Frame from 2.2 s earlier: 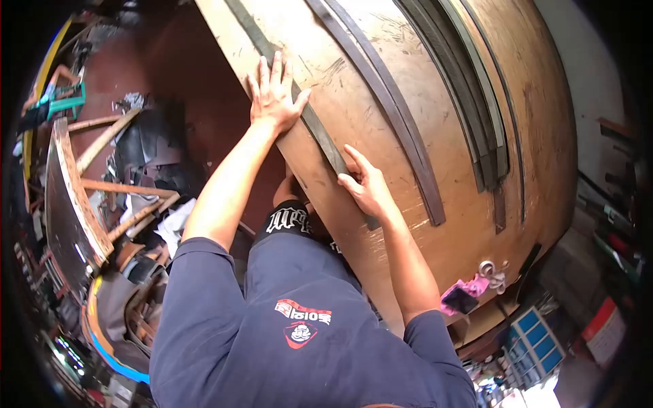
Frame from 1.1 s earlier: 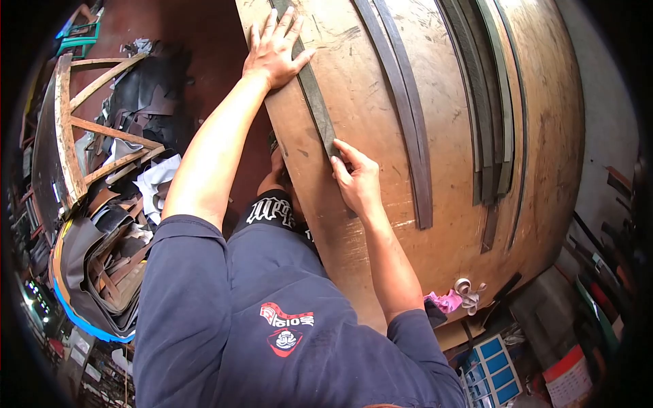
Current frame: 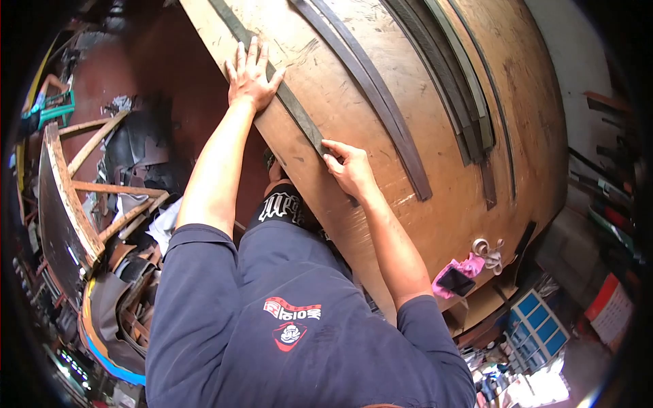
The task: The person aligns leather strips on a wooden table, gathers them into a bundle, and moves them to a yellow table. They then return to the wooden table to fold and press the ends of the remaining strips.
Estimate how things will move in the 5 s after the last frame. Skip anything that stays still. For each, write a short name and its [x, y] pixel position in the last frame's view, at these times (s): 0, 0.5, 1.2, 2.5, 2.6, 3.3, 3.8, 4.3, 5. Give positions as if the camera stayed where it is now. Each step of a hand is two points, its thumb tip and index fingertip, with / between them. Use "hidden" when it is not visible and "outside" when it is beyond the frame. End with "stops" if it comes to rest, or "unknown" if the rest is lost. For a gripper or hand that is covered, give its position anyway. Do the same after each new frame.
left hand: [283, 69]/[266, 40] [296, 151]/[317, 120] [305, 136]/[321, 129] [321, 154]/[331, 148] [321, 155]/[332, 149] [324, 161]/[336, 154] [325, 163]/[338, 158] [326, 162]/[337, 159] [322, 162]/[339, 164]
right hand: [327, 157]/[325, 142] [328, 159]/[334, 141] [342, 167]/[344, 163] [341, 166]/[343, 164] [342, 165]/[344, 164] [346, 166]/[348, 166] stops

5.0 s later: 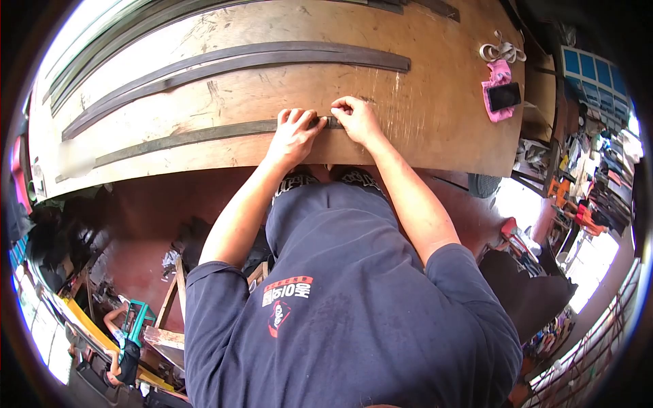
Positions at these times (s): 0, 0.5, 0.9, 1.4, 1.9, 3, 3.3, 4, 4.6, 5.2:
long olive leather strip: [227, 131] [227, 131] [227, 131] [227, 131] [227, 131] [227, 131] [227, 131] [227, 131] [227, 131] [195, 99]
left hand: [314, 132]/[324, 119] [286, 143]/[262, 122] [288, 140]/[257, 125] [304, 147]/[285, 118] [239, 157]/[230, 125] [97, 161]/[85, 160] [68, 170]/[61, 175] [133, 168]/[121, 145] [145, 160]/[137, 142] [87, 161]/[86, 153]
right hand: [332, 111]/[333, 108] [337, 140]/[334, 115] [384, 108]/[381, 99] [355, 148]/[365, 116] [231, 158]/[235, 120] [264, 152]/[264, 117] [253, 155]/[261, 120] [209, 162]/[212, 127] [284, 139]/[289, 114] [379, 69]/[394, 68]

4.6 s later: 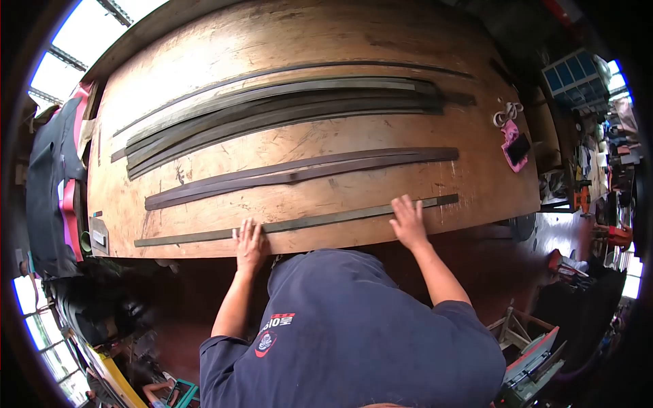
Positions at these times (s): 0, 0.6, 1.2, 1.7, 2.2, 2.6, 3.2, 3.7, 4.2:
long olive leather strip: [301, 222] [329, 192] [242, 111] hidden hidden hidden hidden hidden hidden
left hand: [265, 240]/[258, 223] [188, 232]/[187, 224] [148, 216]/[132, 201] [253, 334]/[254, 336] [204, 315]/[201, 310] [227, 366]/[231, 367] [200, 361]/[206, 360] [135, 375]/[138, 376] [92, 352]/[93, 348]
right hand: [393, 220]/[395, 202] [455, 164]/[461, 161] [410, 98]/[415, 88] [307, 235]/[303, 224] [202, 277]/[202, 270] [167, 290]/[168, 284] [119, 357]/[119, 356] [85, 315]/[88, 317] [70, 325]/[72, 325]

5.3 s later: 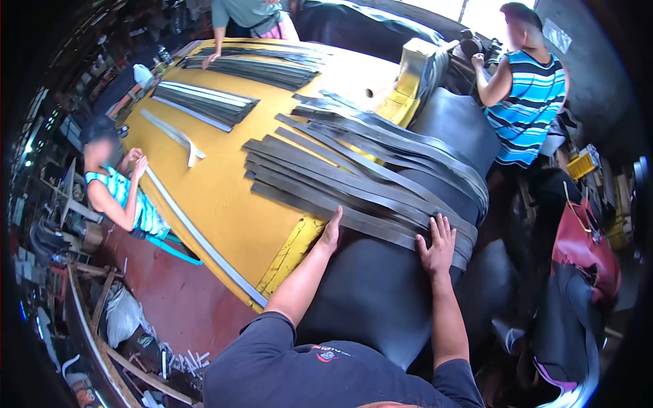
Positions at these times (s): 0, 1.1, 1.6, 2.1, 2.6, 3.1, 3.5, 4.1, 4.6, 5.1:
bundle of olive leather strips: [383, 206] [365, 196] [376, 260] [416, 278] [357, 214] [305, 194] [272, 270] outside outside hidden
pair of dark leather strips: [372, 171] [372, 171] [372, 171] [372, 171] [372, 171] [377, 193] [379, 206] [402, 214] [404, 258] [410, 257]
left hand: [335, 206]/[341, 206] [327, 203]/[348, 180] [377, 337]/[400, 295] [435, 352]/[460, 310] [360, 273]/[373, 215] [254, 240]/[286, 180] [239, 320]/[248, 274] outside outside unknown
right hand: [418, 236]/[434, 219] [399, 193]/[402, 192] [432, 240]/[423, 211] [429, 352]/[496, 295] [397, 216]/[404, 207] [411, 199]/[414, 197] [400, 238]/[407, 219] [403, 229]/[403, 211] [408, 291]/[432, 255] [433, 276]/[435, 261]

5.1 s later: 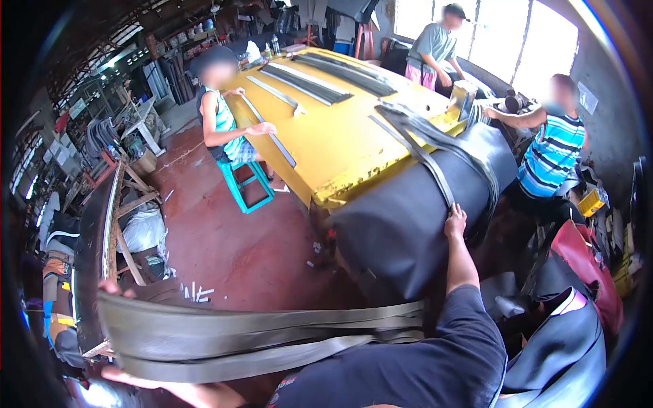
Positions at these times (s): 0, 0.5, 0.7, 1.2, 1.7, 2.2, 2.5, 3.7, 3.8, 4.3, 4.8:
bundle of olive leather strips: [168, 342] [132, 375] [117, 385] hidden hidden hidden hidden hidden hidden hidden hidden
pair of dark leather strips: [437, 173] [440, 163] [436, 168] [402, 178] hidden hidden hidden hidden hidden hidden hidden
left hand: [134, 360]/[124, 265] [103, 361]/[83, 308] [79, 362]/[62, 319] unknown
right hand: [451, 211]/[453, 202] [458, 203]/[458, 194] [459, 208]/[463, 200] [247, 322]/[240, 294] [104, 380]/[84, 360] unknown

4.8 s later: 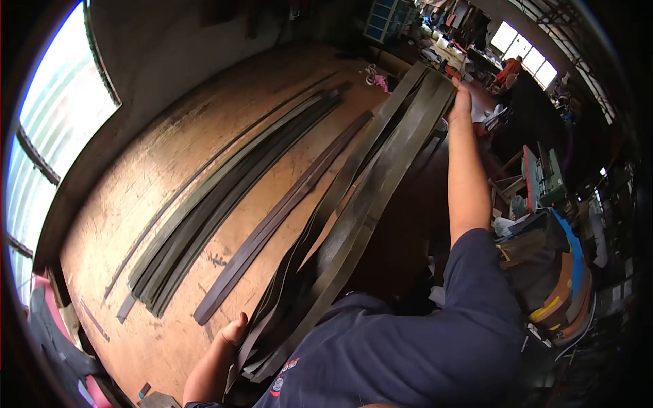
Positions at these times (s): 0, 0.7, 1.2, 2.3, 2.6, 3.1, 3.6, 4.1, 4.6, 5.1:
bundle of olive leather strips: [362, 194] [335, 211] [330, 225] [302, 248] [302, 245] [294, 255] [301, 260] [294, 253] [304, 250] [304, 250]
left hand: [247, 313]/[266, 321] [275, 261]/[273, 279] [252, 308]/[245, 319] [228, 320]/[208, 328] [227, 322]/[219, 339] [241, 328]/[243, 335] [242, 343]/[242, 346] [275, 305]/[247, 307] [266, 307]/[239, 309] [252, 278]/[230, 282]
right hand: [452, 76]/[441, 73] [391, 140]/[386, 143] [377, 145]/[374, 151] [340, 159]/[345, 147] [266, 279]/[253, 278] [233, 313]/[232, 312] [225, 307]/[229, 308] [235, 305]/[223, 307] [301, 243]/[286, 231] [298, 196]/[283, 183]

